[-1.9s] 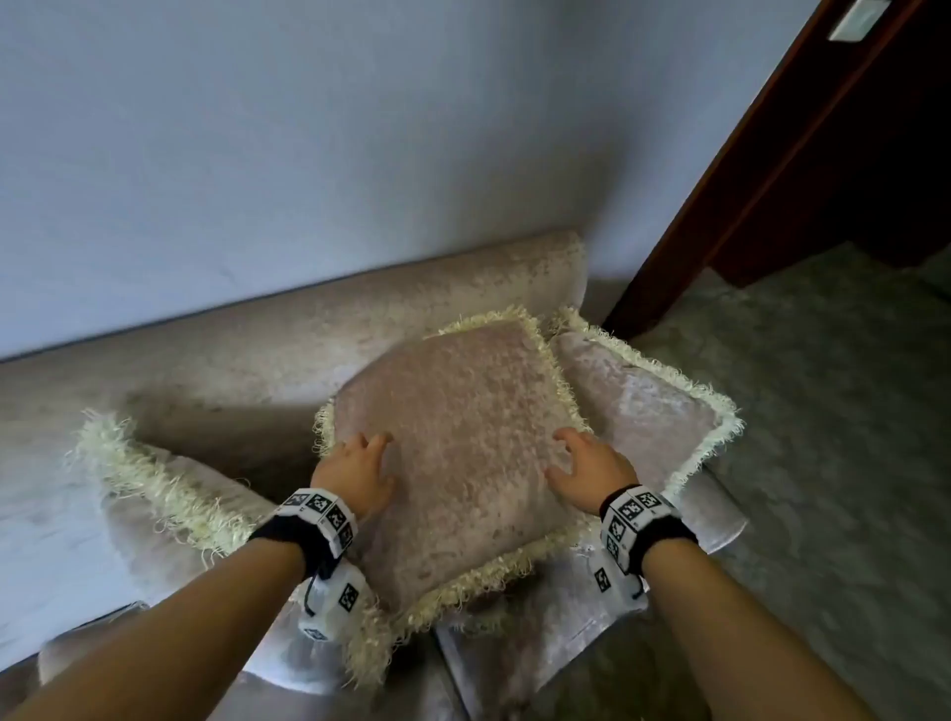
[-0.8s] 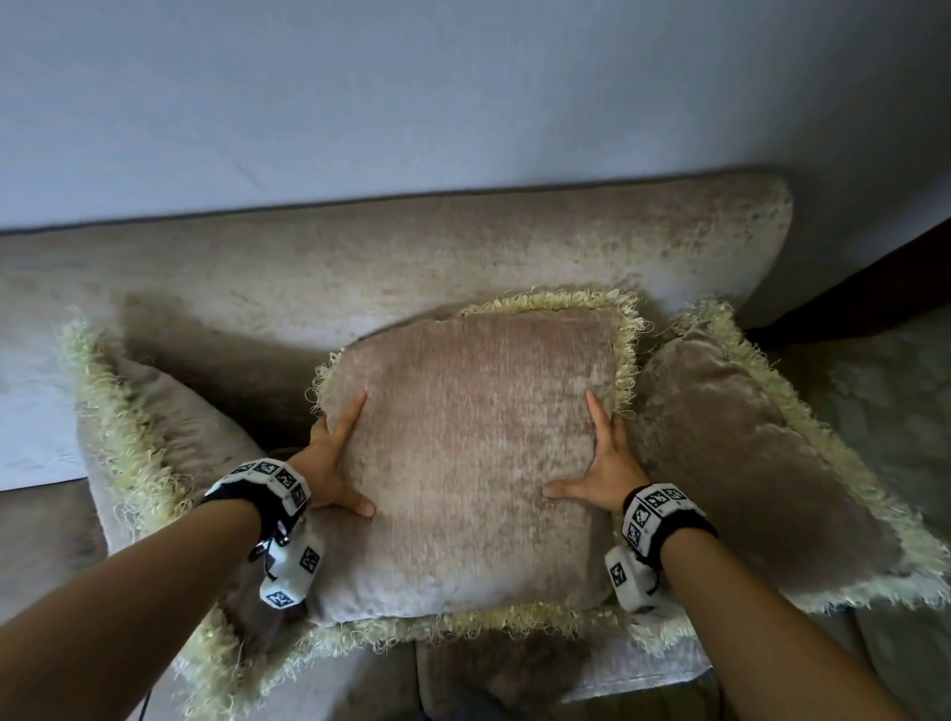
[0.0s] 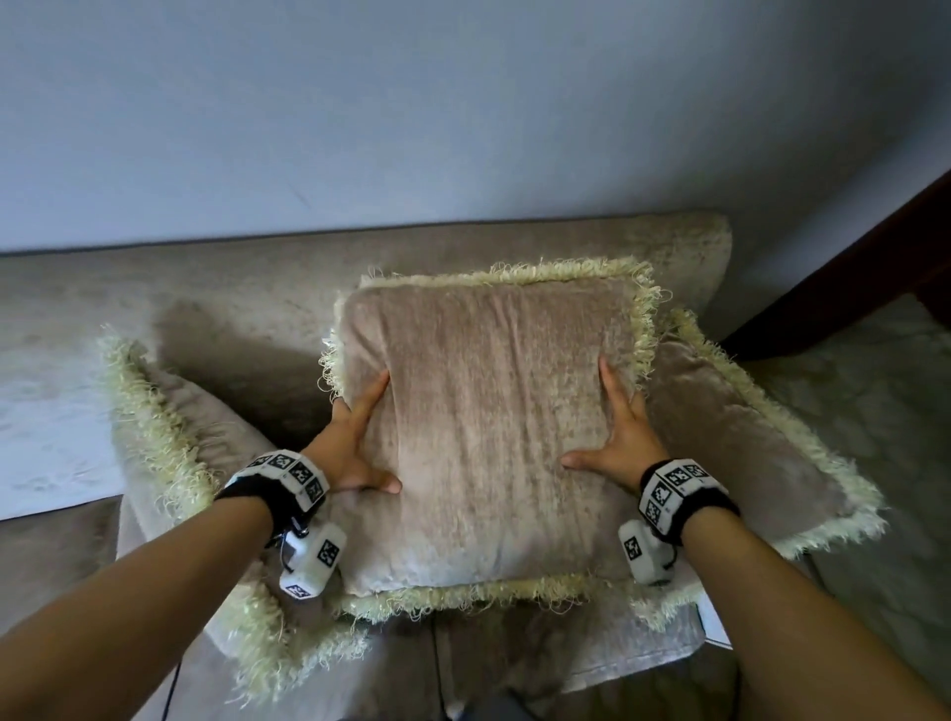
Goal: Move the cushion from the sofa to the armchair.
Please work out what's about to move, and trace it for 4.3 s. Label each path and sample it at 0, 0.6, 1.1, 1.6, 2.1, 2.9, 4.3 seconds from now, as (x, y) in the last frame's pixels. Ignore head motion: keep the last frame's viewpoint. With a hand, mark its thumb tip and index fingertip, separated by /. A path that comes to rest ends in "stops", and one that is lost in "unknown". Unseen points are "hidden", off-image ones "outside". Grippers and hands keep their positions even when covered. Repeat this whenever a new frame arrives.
beige velvet cushion with fringe: (493, 434) (374, 487) (79, 653) outside hidden hidden hidden
left hand: (404, 488)/(384, 369) (271, 587)/(205, 431) outside unknown
right hand: (560, 461)/(604, 358) (466, 494)/(496, 366) (220, 617)/(203, 435) outside unknown

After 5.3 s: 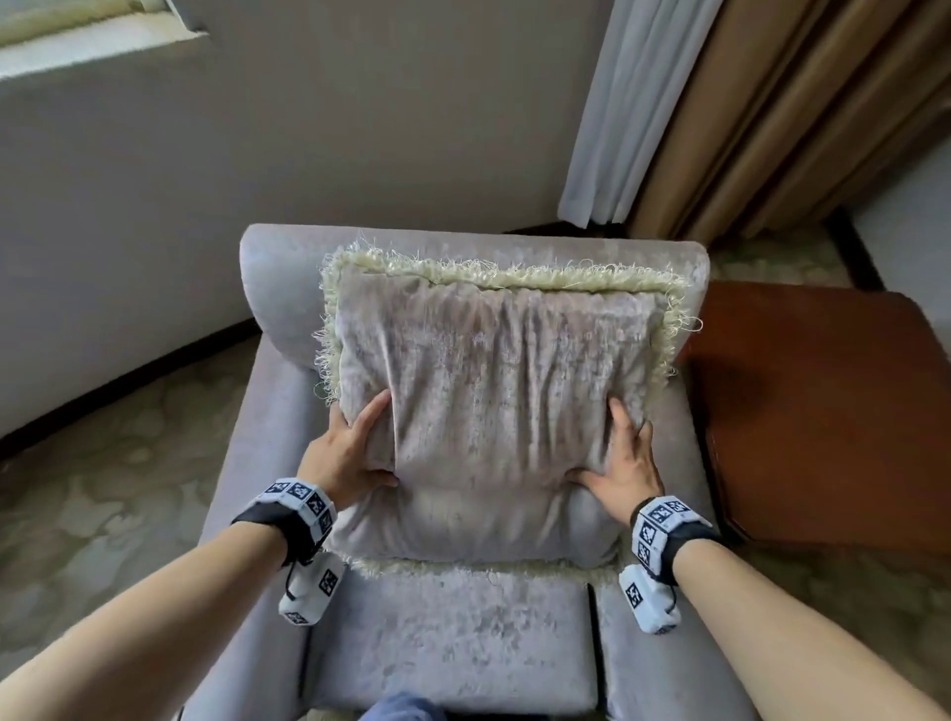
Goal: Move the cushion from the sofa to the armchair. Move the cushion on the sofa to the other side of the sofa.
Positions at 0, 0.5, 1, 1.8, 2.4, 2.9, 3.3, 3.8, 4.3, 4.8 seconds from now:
beige velvet cushion with fringe: (493, 416) (465, 375) (468, 393) (442, 403) (442, 403) (442, 403) hidden hidden hidden hidden
left hand: (400, 485)/(385, 388) (384, 439)/(384, 389) (377, 460)/(379, 415) (393, 457)/(403, 424) (634, 612)/(661, 565) outside outside unknown
right hand: (567, 471)/(618, 397) (543, 436)/(552, 387) (538, 444)/(553, 398) (588, 491)/(591, 450) outside outside outside unknown

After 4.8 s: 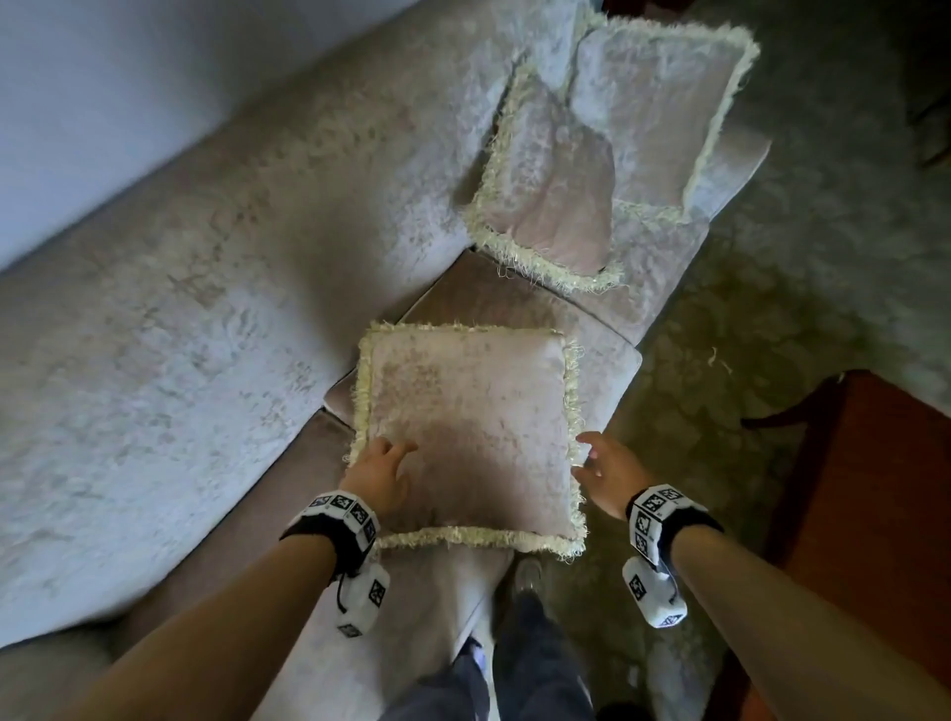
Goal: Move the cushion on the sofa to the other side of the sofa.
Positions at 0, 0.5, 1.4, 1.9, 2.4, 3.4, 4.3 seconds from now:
beige velvet cushion with short fringe: (468, 434) (467, 428) (468, 429) (465, 421) (343, 382) (114, 474) (124, 500)
left hand: (409, 475)/(413, 444) (408, 444)/(394, 397) (406, 460)/(393, 383) (394, 461)/(380, 395) (274, 498)/(208, 421) (101, 617)/outside (110, 668)/(56, 618)
right hand: (574, 468)/(577, 440) (539, 445)/(556, 399) (524, 456)/(543, 383) (527, 439)/(536, 368) (445, 385)/(433, 288) (258, 429)/(204, 372) (306, 454)/(258, 411)

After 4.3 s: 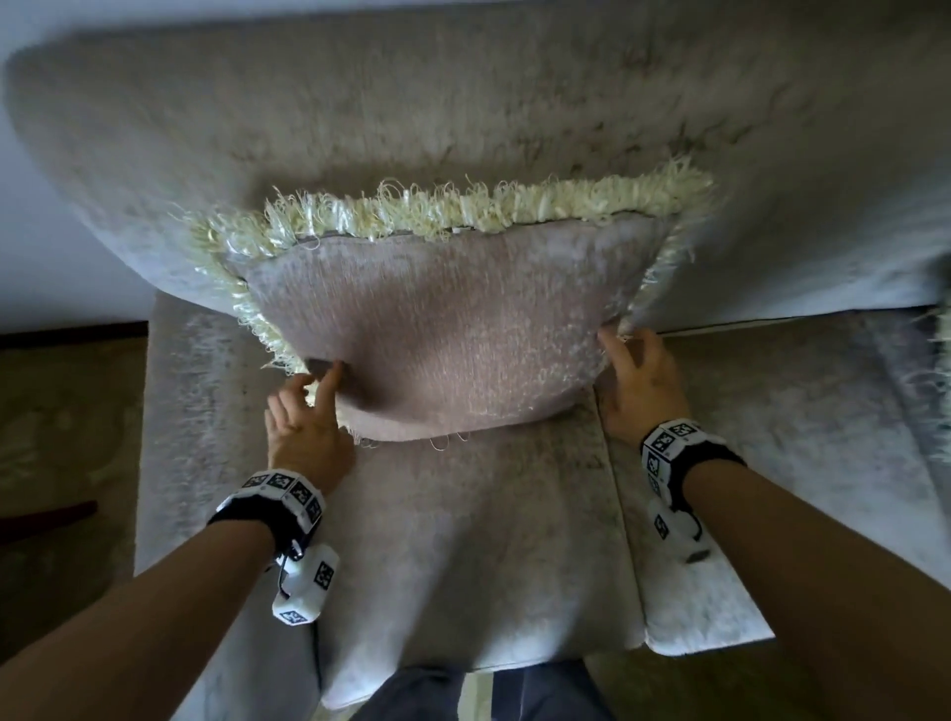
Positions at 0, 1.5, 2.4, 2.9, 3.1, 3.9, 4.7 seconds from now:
beige velvet cushion with short fringe: (453, 320) (603, 342) stops
beige velvet cushion with shaggy fringe: (942, 372) (942, 372) (942, 372) (942, 372) (942, 372) outside outside
left hand: (337, 444)/(337, 370) outside outside outside outside outside outside
right hand: (606, 411)/(603, 334) outside outside outside outside outside outside

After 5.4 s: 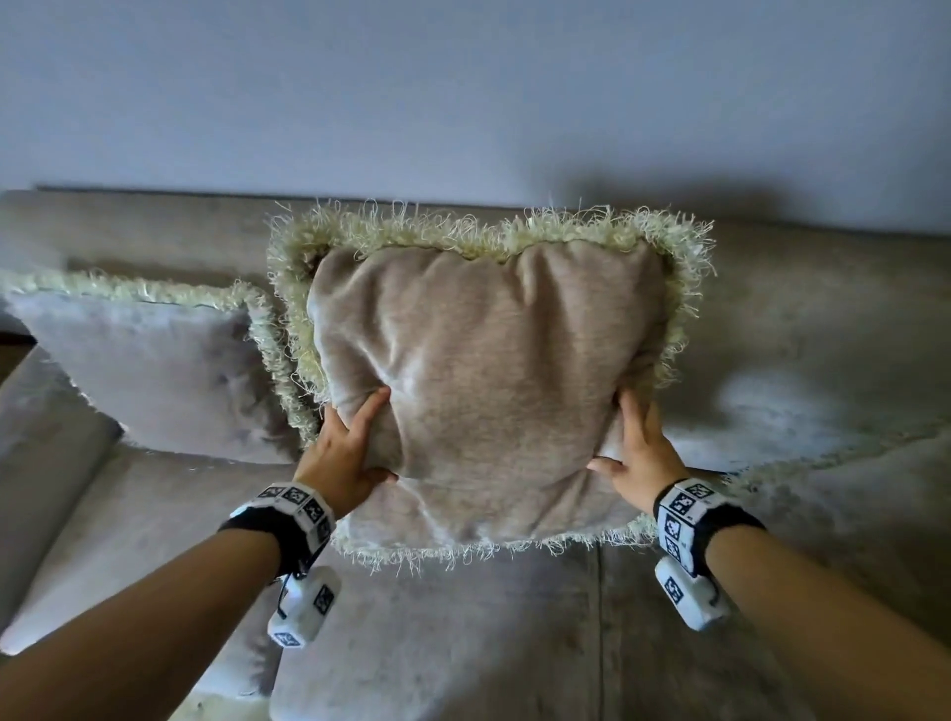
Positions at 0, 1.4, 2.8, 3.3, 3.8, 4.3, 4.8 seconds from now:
beige velvet cushion with shaggy fringe: (490, 387) (493, 400) (391, 433) stops
beige velvet cushion with shaggy fringe: (869, 520) (869, 520) (869, 520) (869, 520) (869, 520) (873, 566) (913, 585)
left hand: (398, 482)/(384, 385) (366, 453)/(378, 412) (801, 626)/(829, 587) (931, 589)/outside (925, 536)/outside (885, 535)/(927, 471) (879, 541)/(911, 475)
right hand: (592, 460)/(621, 383) (530, 480)/(544, 437) outside outside outside outside outside

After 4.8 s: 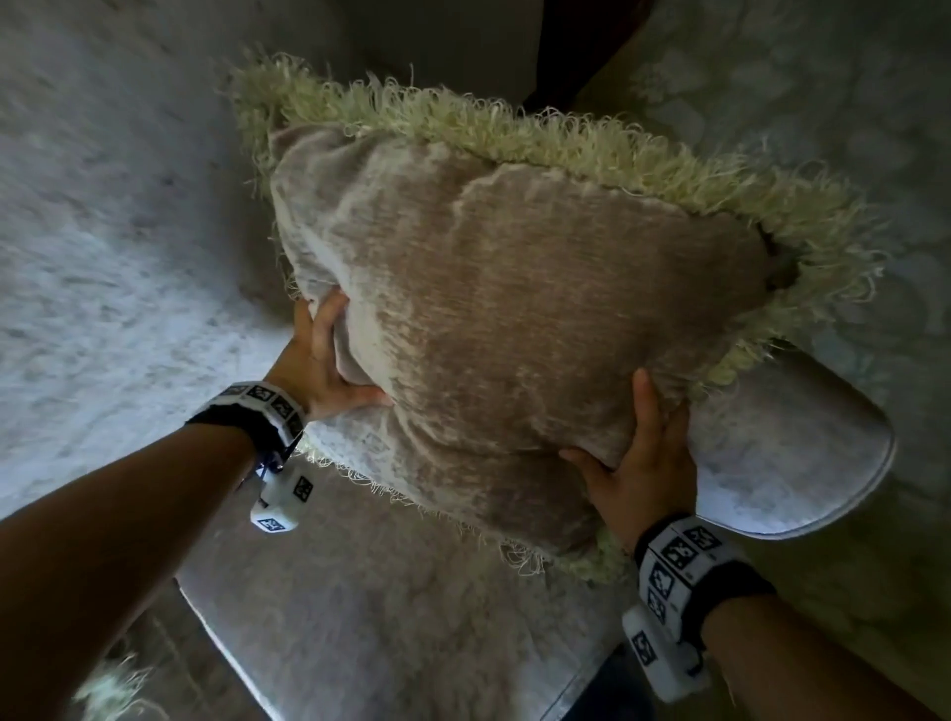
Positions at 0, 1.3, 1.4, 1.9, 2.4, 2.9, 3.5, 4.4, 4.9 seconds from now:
beige velvet cushion with shaggy fringe: (528, 327) (187, 310) (200, 309) (245, 350) (216, 368) (217, 388) (217, 388) (175, 407) (176, 390)
left hand: (388, 401)/(346, 291) (80, 574)/outside (121, 559)/outside (221, 553)/(122, 543) (174, 665)/(66, 607) outside (224, 645)/(112, 634) (247, 543)/(196, 550) (246, 600)/(180, 562)
right hand: (558, 451)/(640, 363) (313, 326)/(182, 220) (328, 324)/(234, 234) (370, 338)/(302, 272) (415, 351)/(330, 278) (318, 324)/(252, 284) (268, 309)/(96, 220) (344, 283)/(215, 233) (346, 263)/(215, 228)

